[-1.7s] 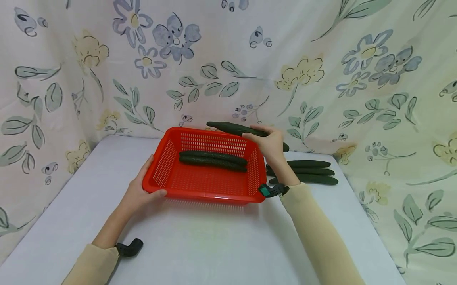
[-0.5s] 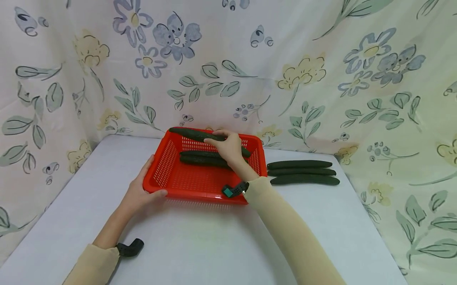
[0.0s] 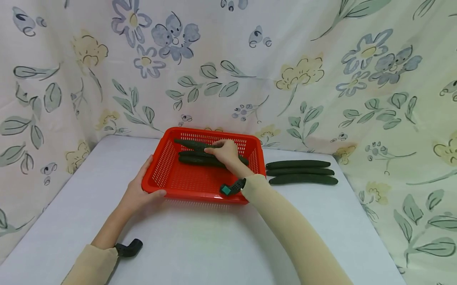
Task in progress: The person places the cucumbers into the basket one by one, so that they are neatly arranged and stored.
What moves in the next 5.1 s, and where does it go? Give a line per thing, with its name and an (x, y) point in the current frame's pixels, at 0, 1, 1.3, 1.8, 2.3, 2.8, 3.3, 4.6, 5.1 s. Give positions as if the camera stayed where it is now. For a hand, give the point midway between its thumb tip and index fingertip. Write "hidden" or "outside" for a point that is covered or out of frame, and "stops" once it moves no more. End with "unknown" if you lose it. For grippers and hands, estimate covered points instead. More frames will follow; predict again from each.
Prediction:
dark green cucumber: (212, 150) (211, 160) (211, 182) stops
right hand: (207, 148) (206, 158) (212, 157) (208, 152) (214, 141) (244, 143) (279, 153) (304, 178) (304, 180)

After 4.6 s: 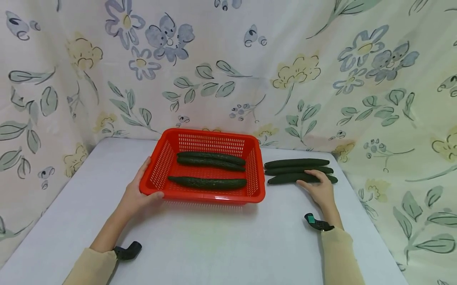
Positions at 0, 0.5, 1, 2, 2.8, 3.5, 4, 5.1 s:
dark green cucumber: (303, 177) (303, 181) (304, 186) (303, 178) (304, 180) (303, 174) (296, 158) (229, 124)
right hand: (303, 177) (303, 179) (306, 183) (305, 179) (305, 181) (306, 175) (299, 157) (235, 125)

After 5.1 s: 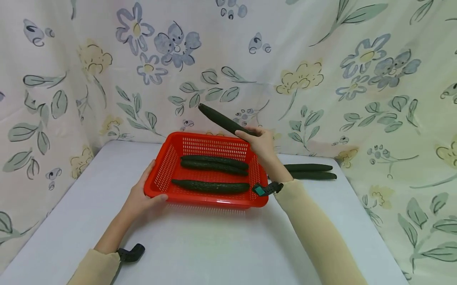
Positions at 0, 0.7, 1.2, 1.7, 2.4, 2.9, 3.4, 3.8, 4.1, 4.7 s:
dark green cucumber: (233, 127) (206, 137) (210, 149) (210, 156) (210, 161) (210, 163) (211, 173) stops
right hand: (238, 129) (209, 138) (213, 149) (214, 157) (214, 162) (215, 164) (216, 160) (220, 143) (230, 144) (271, 145)

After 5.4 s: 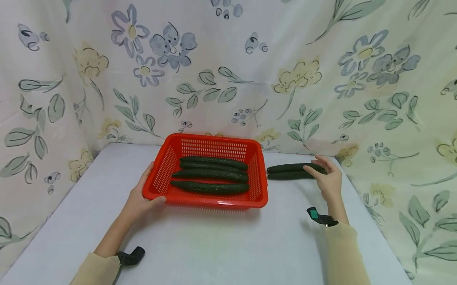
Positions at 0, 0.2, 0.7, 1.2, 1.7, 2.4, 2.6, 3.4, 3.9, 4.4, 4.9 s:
dark green cucumber: (301, 175) (301, 175) (301, 175) (301, 175) (304, 184) (304, 185) (304, 185) (303, 178) (304, 167) (299, 159) (281, 148)
right hand: (311, 161) (314, 168) (306, 173) (300, 175) (299, 184) unknown

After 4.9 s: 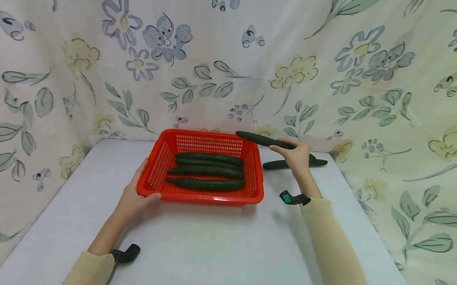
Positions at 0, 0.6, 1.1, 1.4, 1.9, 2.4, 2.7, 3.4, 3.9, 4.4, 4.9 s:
dark green cucumber: (277, 144) (249, 129) (226, 125) (212, 129) (205, 144) (203, 155) (205, 160) (206, 176) stops
right hand: (273, 143) (247, 127) (224, 123) (213, 129) (204, 143) (203, 156) (205, 161) (207, 156) (214, 143) (241, 142) (274, 152)

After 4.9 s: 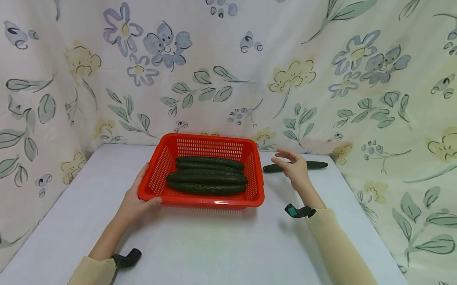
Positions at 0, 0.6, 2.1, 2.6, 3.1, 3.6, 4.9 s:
dark green cucumber: (296, 165) (296, 166) (297, 169) (297, 167) (296, 160) (292, 149) (234, 125)
right hand: (274, 154) (293, 162) (298, 169) (300, 167) (302, 160) (297, 149) (237, 125)

